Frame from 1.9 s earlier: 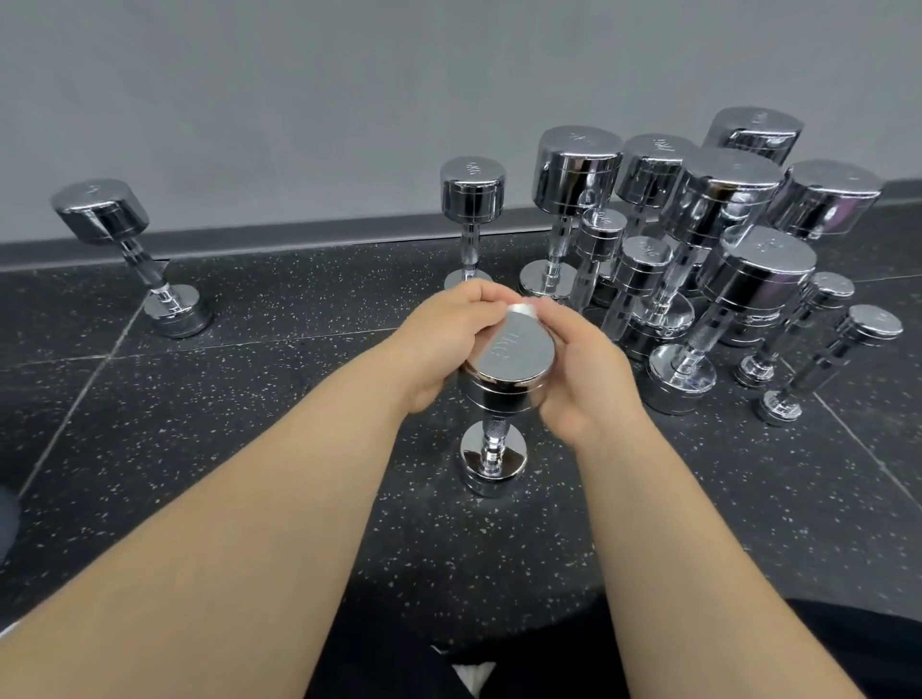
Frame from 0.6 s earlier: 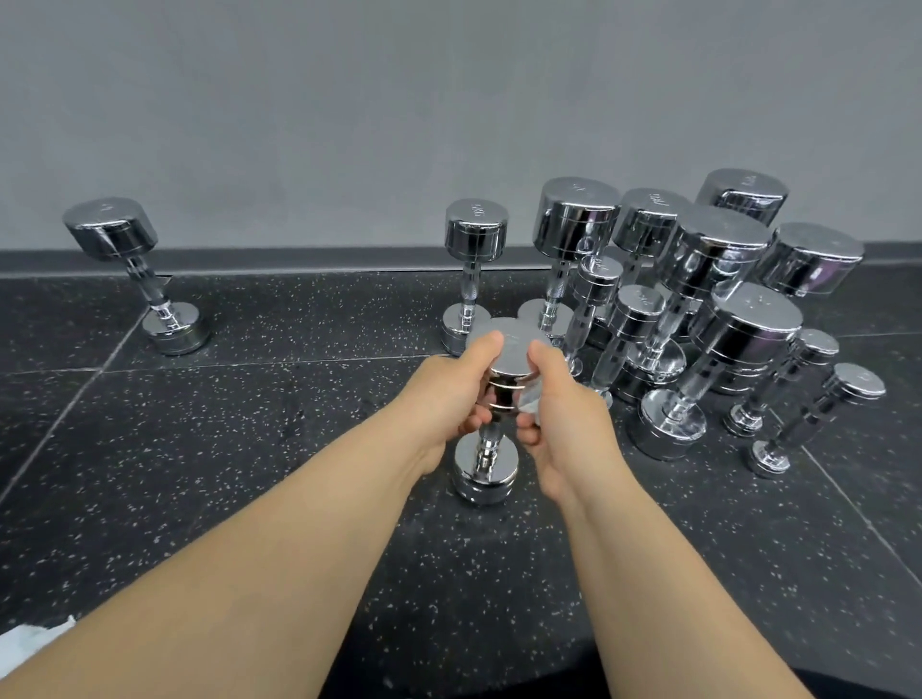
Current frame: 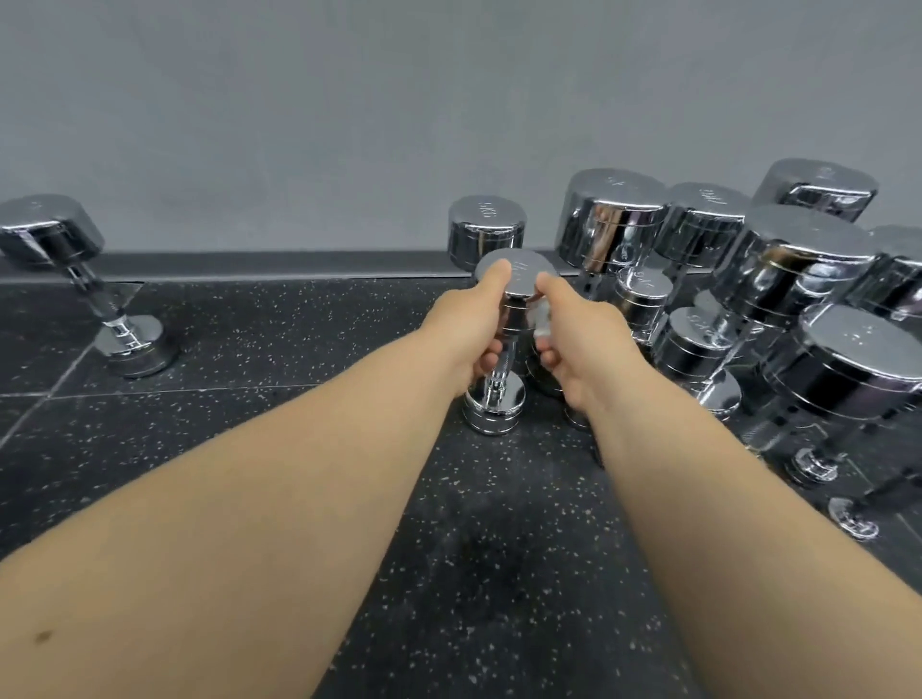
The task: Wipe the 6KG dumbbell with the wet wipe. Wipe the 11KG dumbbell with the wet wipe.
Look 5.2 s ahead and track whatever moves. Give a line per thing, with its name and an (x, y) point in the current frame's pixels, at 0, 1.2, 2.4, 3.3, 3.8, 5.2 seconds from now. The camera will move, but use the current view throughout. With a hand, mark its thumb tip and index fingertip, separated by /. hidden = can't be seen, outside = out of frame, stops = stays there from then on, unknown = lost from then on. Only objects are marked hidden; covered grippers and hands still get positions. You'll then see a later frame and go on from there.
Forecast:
small chrome dumbbell: (89, 285) (95, 283) (486, 503) (476, 510) (479, 506) (486, 500)
crumpled white wet wipe: (542, 320) (111, 271) (561, 514) (486, 423) (462, 480) (555, 531)
left hand: (502, 261)/(511, 308) (56, 202)/(75, 238) (492, 421)/(499, 480) (442, 455)/(488, 488) (434, 452)/(486, 477) (426, 447)/(472, 466)
right hand: (538, 280)/(534, 311) (64, 198)/(65, 245) (562, 499)/(553, 473) (503, 417)/(463, 380) (480, 481)/(435, 434) (560, 507)/(550, 499)

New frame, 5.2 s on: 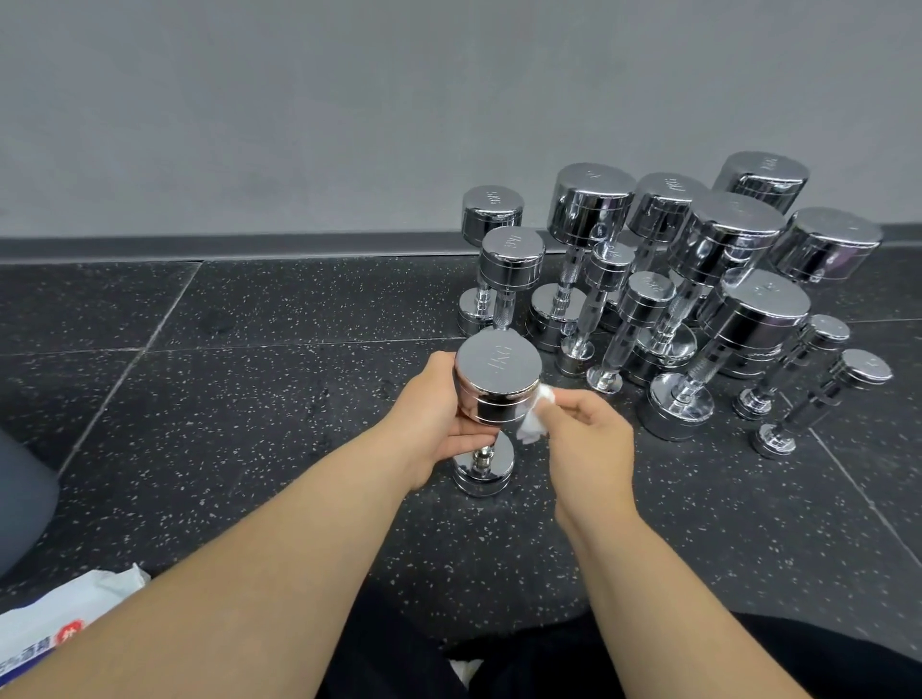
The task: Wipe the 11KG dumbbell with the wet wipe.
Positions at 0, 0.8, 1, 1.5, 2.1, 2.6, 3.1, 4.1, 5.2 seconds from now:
crumpled white wet wipe: (536, 414) (521, 416) (537, 394) (536, 377) (535, 355) (532, 342) (496, 327) (482, 329) (452, 353)
left hand: (451, 363)/(482, 381) (452, 364)/(486, 377) (453, 363)/(484, 380) (449, 362)/(483, 377) (448, 364)/(481, 375) (453, 358)/(482, 366) (495, 313)/(512, 340) (475, 327)/(487, 352) (445, 373)/(478, 373)
right hand: (540, 401)/(532, 392) (515, 422)/(520, 419) (535, 394)/(536, 386) (530, 370)/(512, 380) (541, 366)/(530, 339) (534, 308)/(502, 311) (551, 284)/(514, 306) (532, 315)/(511, 321) (527, 341)/(502, 345)

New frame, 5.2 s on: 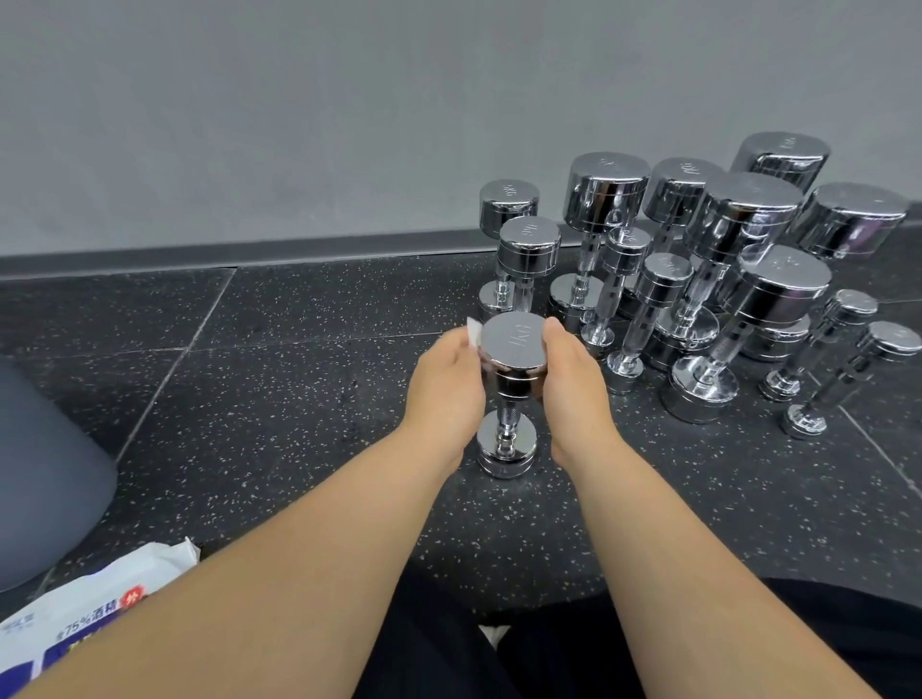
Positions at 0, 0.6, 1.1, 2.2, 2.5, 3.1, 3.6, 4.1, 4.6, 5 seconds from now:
crumpled white wet wipe: (473, 333) (474, 346) (485, 386) (521, 378) (525, 392) (544, 392) (509, 413) (477, 385) (483, 329) (491, 310)
left hand: (466, 352)/(498, 351) (469, 358)/(487, 333) (492, 393)/(488, 377) (518, 391)/(515, 387) (520, 401)/(509, 399) (478, 338)/(496, 362) (471, 343)/(508, 376) (481, 389)/(491, 367) (480, 333)/(491, 314) (480, 323)/(479, 292)
right hand: (544, 319)/(520, 326) (550, 326)/(523, 341) (555, 338)/(538, 351) (522, 391)/(533, 388) (527, 401)/(533, 396) (531, 395)/(529, 371) (512, 425)/(506, 395) (553, 376)/(539, 368) (556, 347)/(542, 349) (505, 301)/(497, 304)

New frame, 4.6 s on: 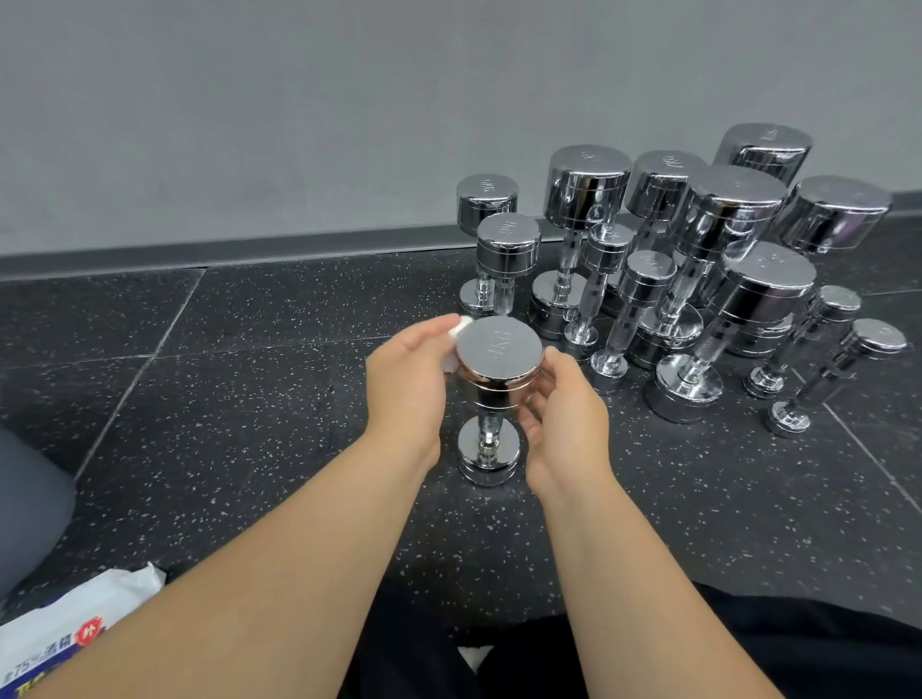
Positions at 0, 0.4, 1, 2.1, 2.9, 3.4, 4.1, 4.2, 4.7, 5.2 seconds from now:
crumpled white wet wipe: (458, 336) (467, 316) hidden (517, 414) (539, 378) (529, 396) (483, 390) (458, 383) (451, 382) (494, 416)
left hand: (456, 340)/(466, 320) (455, 330)/(453, 297) (456, 314)/(482, 338) (464, 306)/(480, 350) (457, 308)/(474, 351) (462, 310)/(479, 357) (478, 401)/(472, 392) (453, 397)/(464, 384) (454, 399)/(461, 378) (490, 429)/(491, 424)
right hand: (536, 353)/(521, 356) (481, 306)/(473, 309) (508, 355)/(489, 354) (512, 418)/(506, 389) (533, 382)/(539, 364) (515, 419)/(515, 391) (497, 399)/(496, 396) (521, 389)/(518, 393) (534, 369)/(519, 371) (486, 421)/(485, 412)

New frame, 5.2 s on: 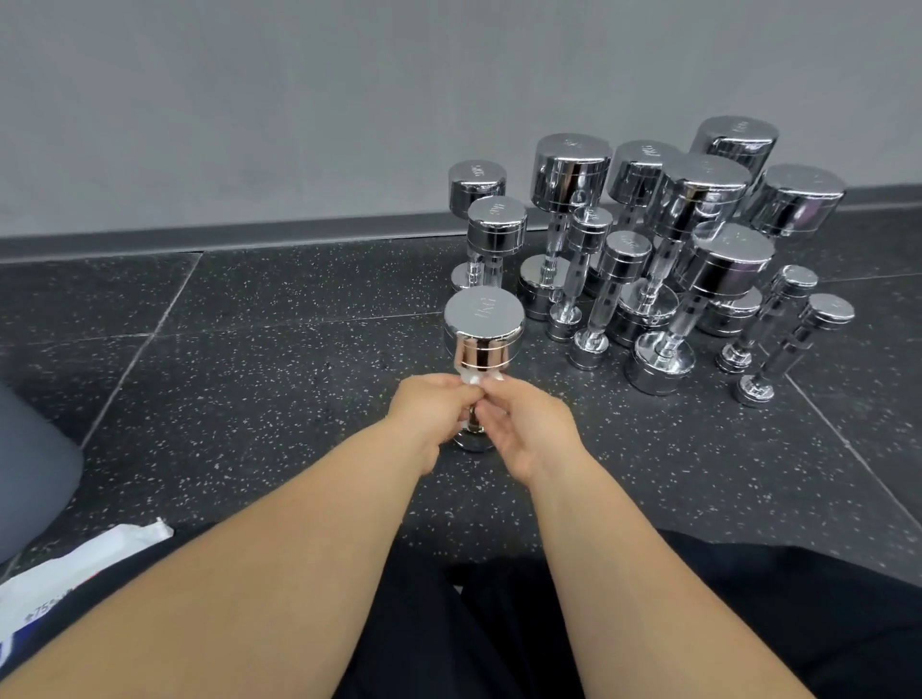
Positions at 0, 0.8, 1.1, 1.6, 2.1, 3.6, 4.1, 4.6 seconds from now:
crumpled white wet wipe: (483, 379) (500, 369) (486, 377) (484, 395) (485, 383) hidden hidden (498, 379)
left hand: (479, 392)/(480, 388) (464, 389)/(470, 371) (466, 389)/(471, 375) (463, 394)/(470, 376) (460, 403)/(468, 374) stops
right hand: (476, 383)/(474, 375) (492, 362)/(491, 397) (490, 380)/(501, 364) (505, 395)/(494, 376) (504, 386)/(491, 369) (494, 360)/(485, 385) (491, 356)/(477, 359) (498, 379)/(491, 359)

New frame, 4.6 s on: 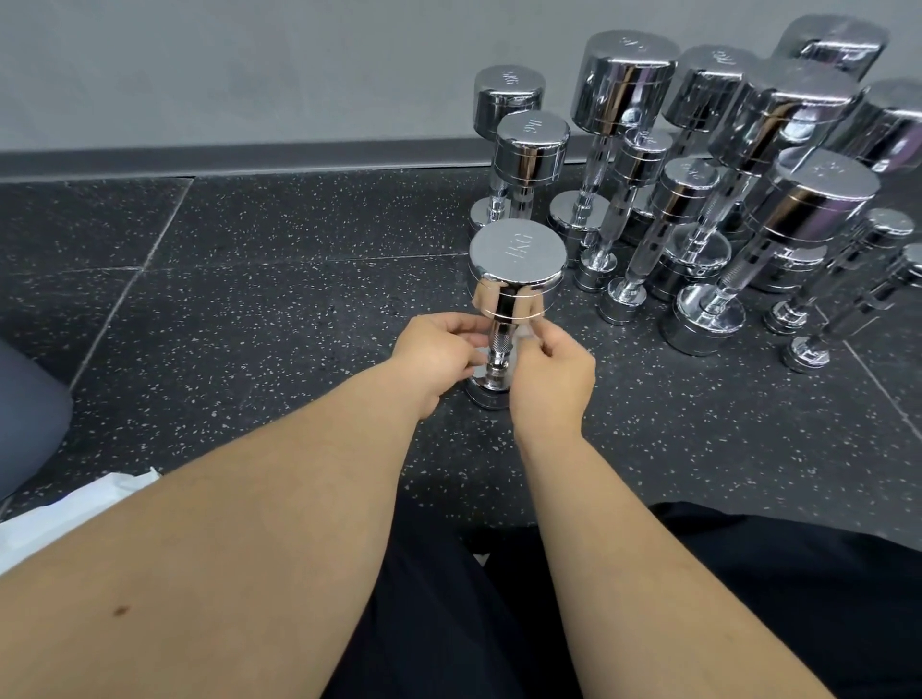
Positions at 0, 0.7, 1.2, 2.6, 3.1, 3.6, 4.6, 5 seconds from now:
crumpled white wet wipe: (524, 331) (502, 341) (511, 336) (506, 345) (487, 363) (499, 363) (502, 359) hidden
left hand: (478, 363)/(493, 327) (476, 363)/(493, 329) (508, 356)/(497, 343) (493, 337)/(510, 325) (487, 351)/(498, 331) (506, 365)/(511, 348) (486, 387)/(497, 360) (480, 372)/(496, 341)
right hand: (525, 332)/(517, 308) (499, 345)/(510, 345) (515, 336)/(516, 323) (534, 359)/(526, 352) (533, 361)/(529, 352) (534, 357)/(527, 350) (497, 373)/(501, 365) (507, 321)/(505, 327)

